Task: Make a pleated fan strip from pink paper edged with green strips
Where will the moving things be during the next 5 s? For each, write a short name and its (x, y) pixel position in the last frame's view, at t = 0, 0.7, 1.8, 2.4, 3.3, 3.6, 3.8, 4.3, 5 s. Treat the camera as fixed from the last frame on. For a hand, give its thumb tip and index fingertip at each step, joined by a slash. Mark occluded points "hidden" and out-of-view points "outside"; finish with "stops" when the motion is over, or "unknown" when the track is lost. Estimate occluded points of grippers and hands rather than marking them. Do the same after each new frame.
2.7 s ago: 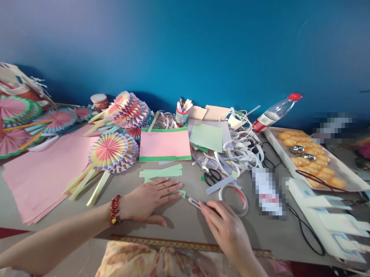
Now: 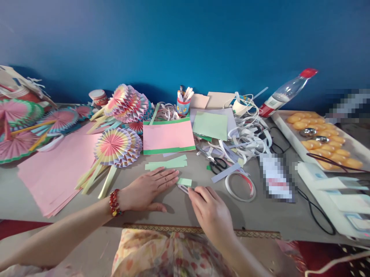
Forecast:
utility knife: (184, 189) (181, 188) (171, 187) (170, 186) (162, 185) (160, 184) (158, 184) (185, 207) (194, 205)
light green paper strip: (184, 182) hidden (175, 178) (173, 177) (172, 176) (171, 178) (171, 180) (175, 183) (182, 184)
right hand: (195, 195)/(188, 191) (191, 193)/(185, 189) (180, 192)/(174, 187) (179, 190)/(175, 191) (171, 192)/(166, 186) (168, 192)/(164, 185) (165, 191)/(162, 187) (198, 208)/(191, 210) (209, 209)/(200, 206)

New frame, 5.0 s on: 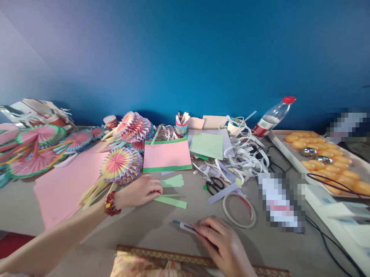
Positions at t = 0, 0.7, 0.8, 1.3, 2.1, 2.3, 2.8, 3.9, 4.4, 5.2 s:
utility knife: (187, 227) (188, 227) (190, 227) (214, 210) (212, 209) (208, 209) (199, 214) (203, 218) (202, 219) (197, 216)
light green paper strip: (172, 202) (172, 202) (176, 205) (167, 211) (179, 201) (183, 205) (183, 208) (188, 208) (188, 206) (187, 205)
light green paper strip: (169, 195) hidden hidden hidden hidden hidden hidden (156, 191) stops
left hand: (162, 192)/(159, 197) (170, 200)/(168, 201) (173, 207)/(168, 203) (161, 202)/(166, 209) (171, 204)/(172, 204) (173, 206)/(173, 207) (171, 204)/(174, 207) (180, 247)/(193, 209) unknown
right hand: (202, 232)/(193, 229) (204, 233)/(194, 228) (205, 233)/(195, 228) (222, 222)/(217, 216) (220, 221)/(216, 214) (218, 221)/(213, 214) (214, 224)/(205, 216) (217, 229)/(206, 221) (216, 228)/(205, 222) (212, 225)/(202, 219)

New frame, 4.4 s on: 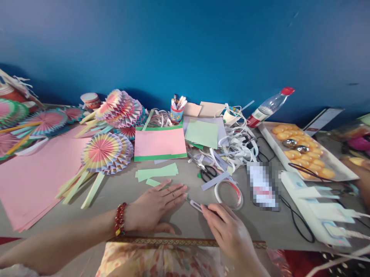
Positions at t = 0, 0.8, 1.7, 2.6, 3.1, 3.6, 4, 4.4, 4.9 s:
utility knife: (197, 205) (192, 204) (186, 200) (180, 198) (178, 197) (174, 197) (173, 196) (173, 195) (169, 195)
light green paper strip: (185, 196) (183, 194) (182, 191) (179, 190) (176, 189) (176, 189) (174, 188) stops
right hand: (210, 214)/(199, 208) (207, 211)/(196, 206) (197, 206)/(189, 202) (190, 204)/(182, 199) (189, 203)/(181, 199) (184, 202)/(176, 199) (184, 202)/(177, 198) (184, 201)/(176, 197) (178, 200)/(172, 196)

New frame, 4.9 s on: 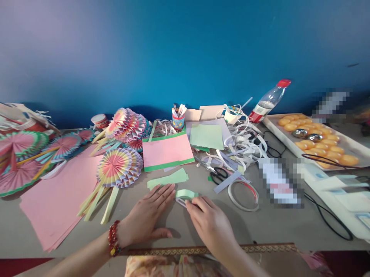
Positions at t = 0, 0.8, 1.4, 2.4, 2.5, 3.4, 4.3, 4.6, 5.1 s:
utility knife: (183, 202) (178, 202) (175, 201) (172, 203) (172, 202) (171, 201) (167, 203) (165, 207) (194, 211)
light green paper strip: (186, 193) (181, 193) (177, 192) (174, 192) (174, 192) (177, 190) stops
right hand: (193, 206)/(186, 203) (188, 207)/(182, 204) (188, 206)/(182, 207) (182, 207)/(178, 210) (182, 205)/(178, 208) (182, 203)/(179, 205) (179, 205)/(175, 206) (176, 209)/(173, 212) (207, 215)/(198, 209)

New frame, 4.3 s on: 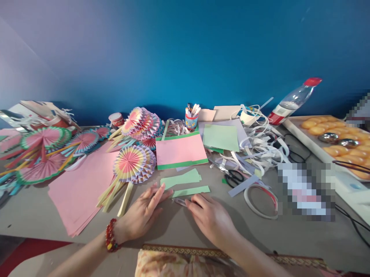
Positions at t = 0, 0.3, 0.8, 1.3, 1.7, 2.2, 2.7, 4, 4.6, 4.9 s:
utility knife: (181, 202) (179, 206) (209, 213) (218, 212) (221, 213) (222, 212) (223, 205) (219, 204) stops
light green paper strip: (190, 191) (190, 191) (191, 191) (192, 187) (193, 182) hidden hidden hidden hidden hidden
light green paper strip: hidden hidden hidden hidden hidden (198, 192) (199, 193) hidden (207, 196) (207, 195)
left hand: (158, 207)/(165, 188) (157, 207)/(165, 187) (173, 201)/(178, 190) (175, 184)/(175, 188) (182, 182)/(183, 179) (188, 188)/(190, 187) (187, 190)/(191, 188) unknown
right hand: (193, 205)/(189, 207) (190, 209)/(187, 212) (224, 219)/(213, 212) (236, 219)/(225, 214) (237, 221)/(226, 215) (238, 221)/(228, 214) (240, 214)/(230, 208) (233, 209)/(224, 205) (232, 213)/(222, 207) (232, 213)/(221, 207)

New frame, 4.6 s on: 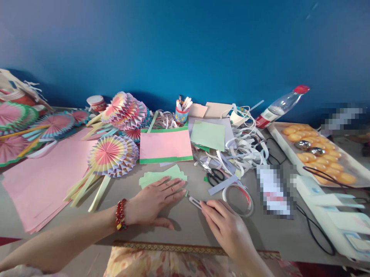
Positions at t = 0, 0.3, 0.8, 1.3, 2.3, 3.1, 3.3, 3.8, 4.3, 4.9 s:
utility knife: (196, 202) (195, 202) (192, 201) (193, 202) (190, 204) (186, 204) (185, 204) (179, 203) (176, 202) (170, 202)
light green paper strip: (186, 193) (186, 192) (185, 193) (182, 196) (183, 195) (177, 196) (179, 195) (178, 195) (174, 194) (175, 193)
left hand: (174, 230)/(187, 192) (174, 230)/(187, 192) (174, 228)/(187, 190) (172, 244)/(185, 198) (168, 240)/(183, 196) (162, 229)/(177, 190) (159, 235)/(175, 195) (158, 236)/(175, 195) (152, 230)/(167, 191) (151, 235)/(168, 194)
right hand: (208, 210)/(199, 204) (207, 211)/(197, 204) (205, 209)/(196, 203) (208, 205)/(199, 203) (203, 209)/(195, 207) (198, 210)/(191, 211) (198, 210)/(189, 207) (189, 209)/(183, 206) (187, 208)/(182, 208) (180, 208)/(175, 206)

